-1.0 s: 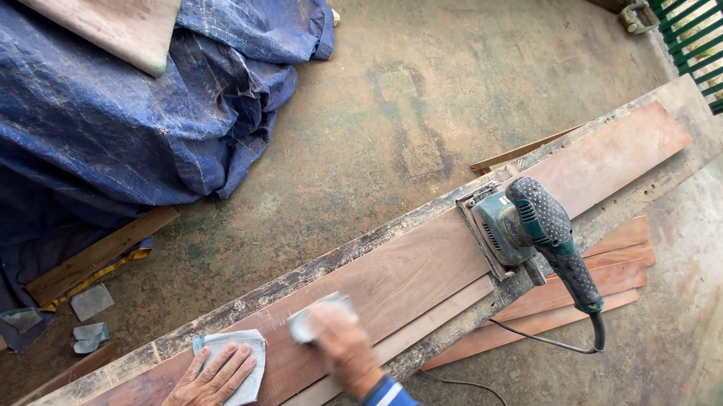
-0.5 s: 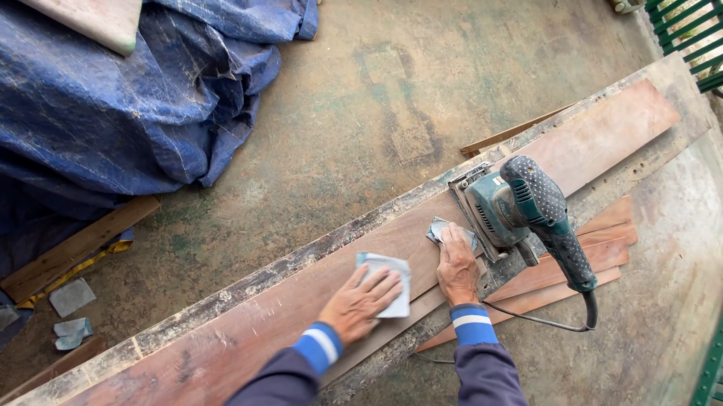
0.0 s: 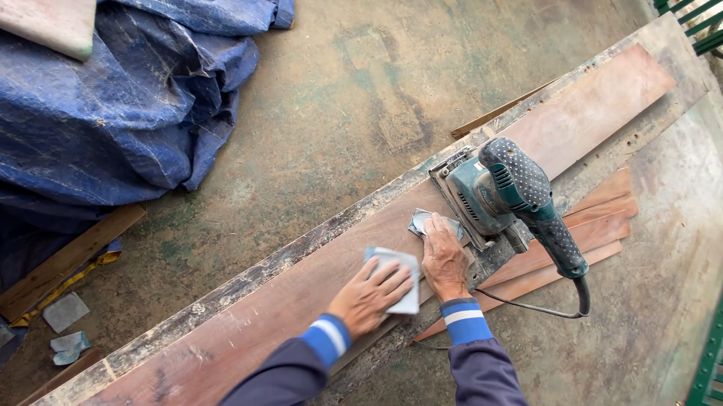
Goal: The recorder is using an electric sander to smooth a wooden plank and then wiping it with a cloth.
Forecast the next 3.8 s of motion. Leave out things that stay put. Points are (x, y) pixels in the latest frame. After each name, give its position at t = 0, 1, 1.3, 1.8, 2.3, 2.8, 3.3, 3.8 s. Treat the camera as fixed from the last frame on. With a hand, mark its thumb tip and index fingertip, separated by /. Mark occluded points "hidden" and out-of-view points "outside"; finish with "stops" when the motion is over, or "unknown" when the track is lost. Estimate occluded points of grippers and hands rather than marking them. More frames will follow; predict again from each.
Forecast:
large pale blue sandpaper sheet: (393, 280) (309, 309) (371, 260) (143, 381) (148, 388) (152, 405) outside outside
small folded pale blue sandpaper: (435, 227) (435, 228) (434, 225) (331, 334) (375, 328) (277, 385) (299, 374) (309, 378)
left hand: (390, 308)/(412, 277) (317, 343)/(330, 299) (380, 294)/(389, 255) outside/(170, 381) outside/(171, 384) outside/(176, 396) outside outside
right hand: (427, 236)/(429, 218) (427, 239)/(428, 220) (426, 236)/(426, 219) (323, 345)/(326, 331) (364, 340)/(369, 320) (272, 395)/(254, 385) (282, 387)/(281, 371) (298, 382)/(305, 357)

